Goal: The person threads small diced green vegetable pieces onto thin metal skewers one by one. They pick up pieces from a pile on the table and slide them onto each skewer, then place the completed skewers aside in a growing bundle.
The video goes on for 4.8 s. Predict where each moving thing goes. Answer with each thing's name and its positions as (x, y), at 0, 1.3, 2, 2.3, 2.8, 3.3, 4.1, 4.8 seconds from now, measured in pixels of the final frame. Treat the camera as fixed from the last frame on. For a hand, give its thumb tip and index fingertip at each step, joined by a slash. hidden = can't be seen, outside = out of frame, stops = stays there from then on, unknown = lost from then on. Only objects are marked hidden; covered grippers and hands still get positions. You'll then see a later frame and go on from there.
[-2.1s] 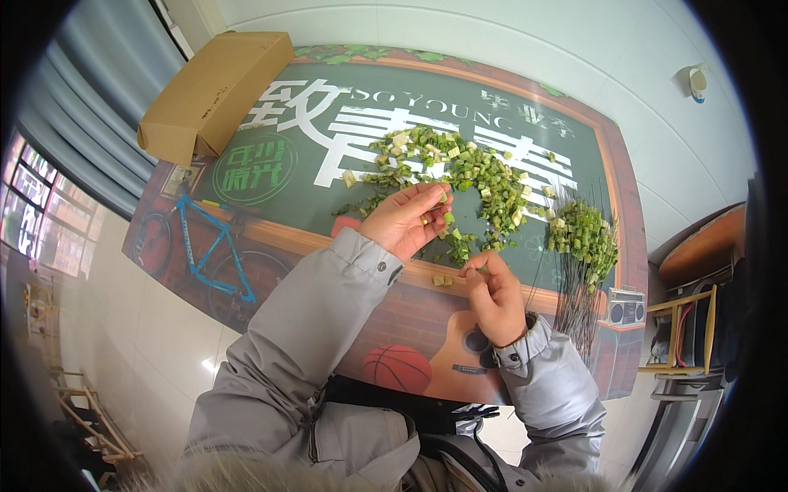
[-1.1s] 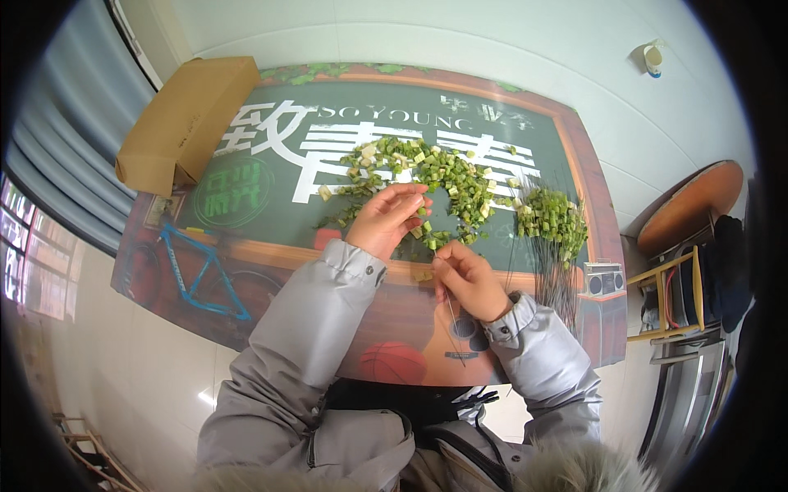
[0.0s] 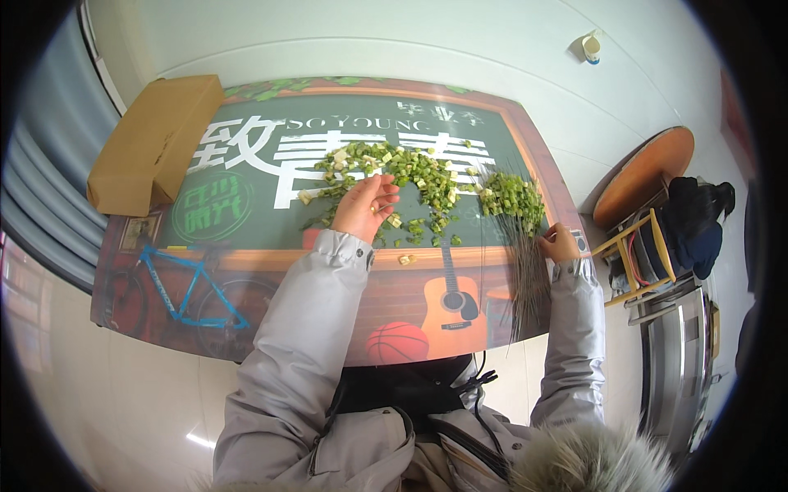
thin metal skewer: hidden hidden hidden (557, 232) (559, 233) (560, 233) (482, 243) (454, 267)
left hand: (377, 177)/(389, 179) (377, 177)/(388, 178) (378, 177)/(388, 179) (379, 178)/(390, 179) (377, 178)/(390, 179) (376, 177)/(388, 179) (370, 170)/(390, 169) (357, 166)/(374, 163)
right hand: (540, 240)/(550, 237) (552, 225)/(561, 222) (568, 210)/(568, 207) (566, 219)/(568, 218) (563, 218)/(565, 218) (563, 237)/(568, 240) (498, 250)/(498, 251) (439, 240)/(436, 240)

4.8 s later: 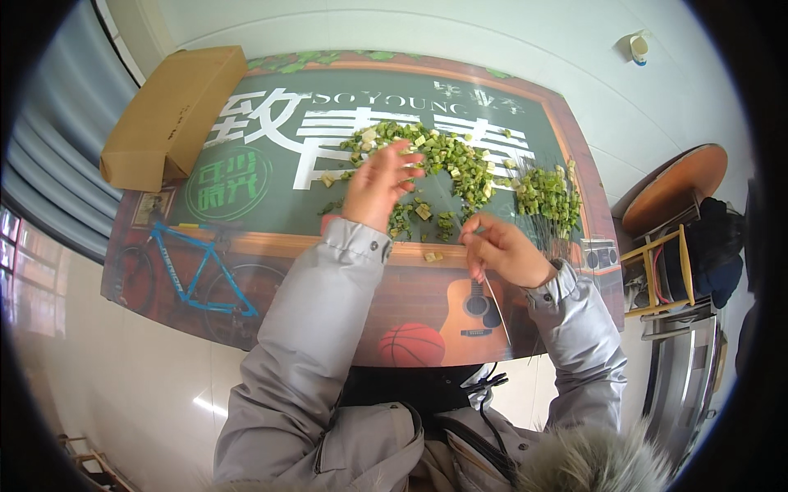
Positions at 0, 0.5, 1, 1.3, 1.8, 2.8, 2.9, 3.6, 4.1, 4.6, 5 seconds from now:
thin metal skewer: (483, 271) (503, 223) (495, 225) (490, 226) (456, 242) (459, 239) (460, 236) (461, 232) (462, 235) (489, 220) (492, 217)
pale green vegetable piece: hidden hidden hidden hidden (410, 174) (426, 187) (435, 195) (452, 209) (453, 218) (466, 210) (477, 203)
left hand: (386, 150)/(405, 147) (333, 140)/(335, 146) (372, 149)/(368, 143) (384, 147)/(380, 143) (401, 172)/(410, 173) (414, 185)/(421, 186) (425, 193)/(431, 193) (443, 210)/(449, 207) (451, 222)/(454, 218) (422, 188)/(430, 194) (415, 154)/(418, 143)
right hand: (470, 239)/(467, 238) (499, 198)/(500, 218) (490, 200)/(492, 220) (485, 204)/(489, 224) (458, 248)/(456, 239) (462, 245)/(459, 240) (462, 244)/(460, 238) (463, 238)/(464, 239) (462, 242)/(463, 240) (495, 212)/(488, 216) (496, 211)/(490, 213)

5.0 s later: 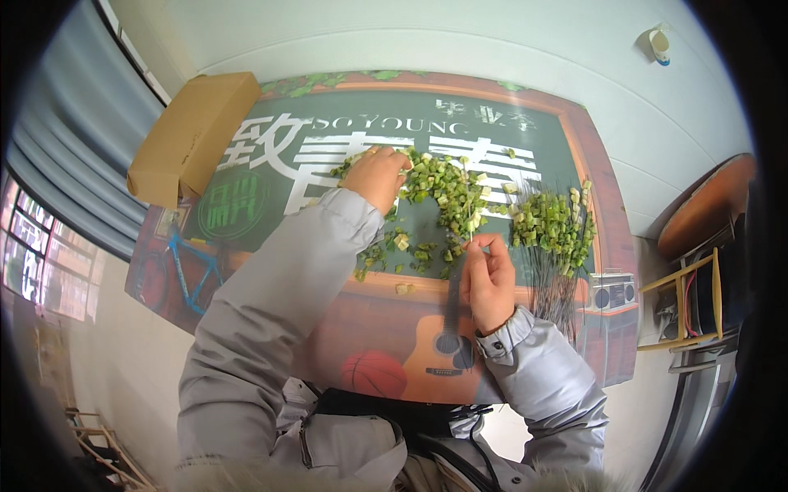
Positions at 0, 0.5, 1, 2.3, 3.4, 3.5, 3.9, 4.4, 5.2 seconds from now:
thin metal skewer: (470, 251) (469, 247) (426, 280) (434, 274) stops
pale green vegetable piece: (454, 235) (469, 226) (419, 264) (426, 258) stops
diced green vegetable piece: hidden hidden (379, 193) (415, 228) (417, 226) (417, 226) (418, 228) (421, 235) (424, 235)
left hand: (401, 180)/(405, 168) (409, 173)/(409, 165) (367, 195)/(382, 190) (402, 226)/(417, 223) (404, 226)/(414, 219) (405, 227)/(415, 220) (407, 229)/(419, 224) (412, 234)/(423, 235) (414, 237)/(426, 237)
right hand: (474, 244)/(468, 247) (471, 247)/(467, 250) (431, 287)/(428, 281) (435, 282)/(430, 273) (436, 284)/(441, 287) stops

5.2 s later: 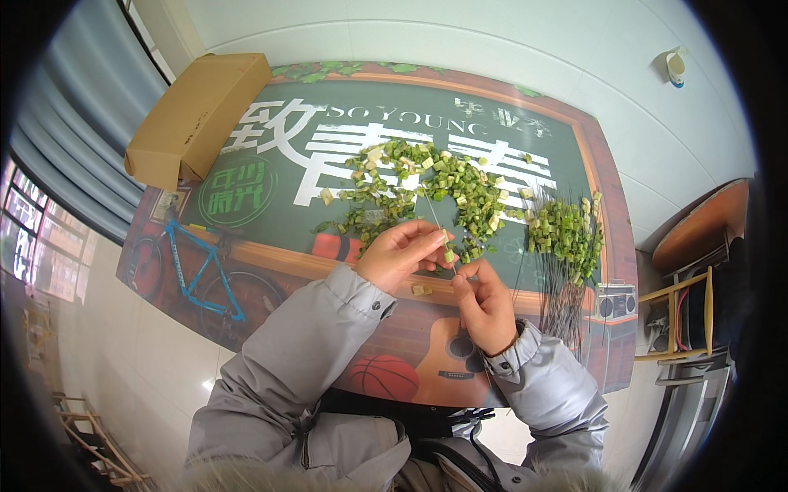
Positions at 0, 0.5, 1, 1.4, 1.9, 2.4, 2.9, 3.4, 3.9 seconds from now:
thin metal skewer: (457, 273) (460, 272) (453, 276) (454, 274) (455, 273) (479, 265) (473, 261) (457, 278) (451, 285)
pale green vegetable piece: (449, 256) (455, 254) (446, 260) (448, 260) (451, 260) (477, 245) (472, 242) (452, 264) (445, 274)
diced green vegetable piece: (445, 235) (447, 235) (440, 243) (443, 248) (446, 246) (477, 231) (473, 230) (447, 250) (440, 262)
diced green vegetable piece: hidden hidden hidden hidden hidden hidden hidden (419, 194) (403, 191)
left hand: (436, 237)/(446, 237) (446, 250)/(451, 249) (439, 237)/(446, 242) (437, 236)/(448, 243) (447, 256)/(454, 236) (425, 192)/(430, 184) (434, 185)/(442, 180) (404, 204)/(412, 196) (390, 195)/(399, 197)
right hand: (457, 281)/(458, 284) (461, 280)/(461, 282) (455, 284)/(458, 286) (455, 284)/(457, 286) (456, 281)/(457, 284) (478, 261)/(477, 266) (476, 258)/(473, 262) (460, 280)/(460, 283) (453, 294)/(453, 295)

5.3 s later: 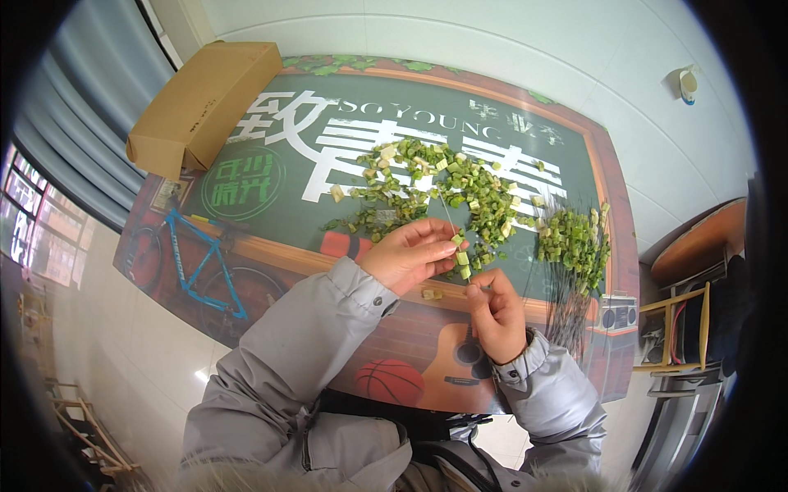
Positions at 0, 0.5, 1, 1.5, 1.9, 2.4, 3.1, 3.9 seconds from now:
thin metal skewer: (470, 285) (497, 268) (506, 264) (504, 262) (490, 268) (460, 290) (463, 290) (472, 282)
pale green vegetable piece: (465, 272) hidden hidden hidden (490, 249) (454, 278) (458, 278) (467, 270)
diced green vegetable piece: (463, 258) hidden hidden hidden (491, 236) (450, 266) (454, 265) (465, 257)
diced green vegetable piece: (457, 241) hidden hidden hidden (491, 220) (443, 251) (448, 249) (462, 242)
diced green vegetable piece: hidden hidden hidden hidden (459, 187) (417, 188) (429, 196) (458, 224)
left hand: (448, 247)/(455, 232) (423, 212)/(434, 203) (464, 198)/(464, 189) (484, 203)/(492, 197) (451, 188)/(457, 187) (406, 188)/(420, 184) (418, 197)/(432, 193) (446, 225)/(453, 226)
right hand: (469, 292)/(472, 294) (499, 267)/(496, 272) (512, 256)/(505, 262) (511, 255)/(504, 261) (492, 266)/(488, 269) (461, 298)/(460, 298) (465, 297)/(464, 298) (473, 289)/(472, 289)

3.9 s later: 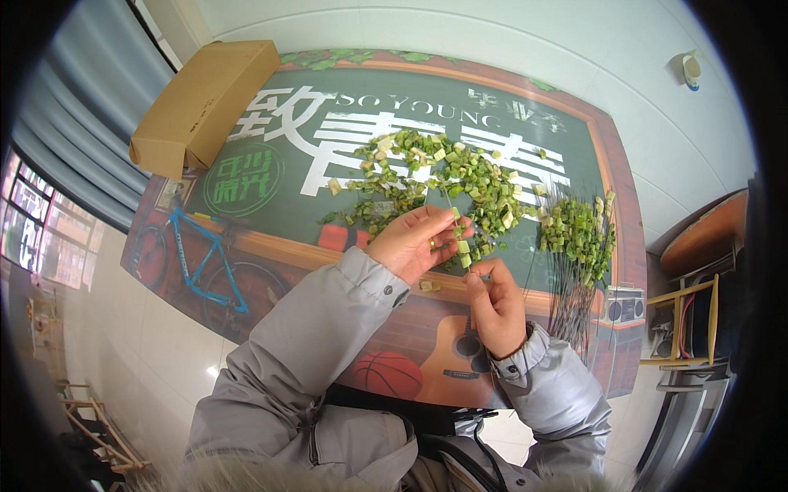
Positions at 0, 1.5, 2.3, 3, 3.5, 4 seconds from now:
thin metal skewer: (470, 273) (581, 265) hidden hidden hidden hidden
thin metal skewer: hidden hidden (612, 287) (625, 287) (459, 288) (520, 260)
left hand: (443, 216)/(450, 216) (440, 210)/(418, 221) (443, 208)/(417, 225) (437, 201)/(413, 218) (460, 214)/(474, 224) (429, 198)/(428, 207)
right hand: (471, 281)/(471, 280) (585, 262)/(588, 265) (611, 286)/(625, 286) (639, 260)/(637, 265) (463, 307)/(457, 299) (528, 233)/(518, 249)

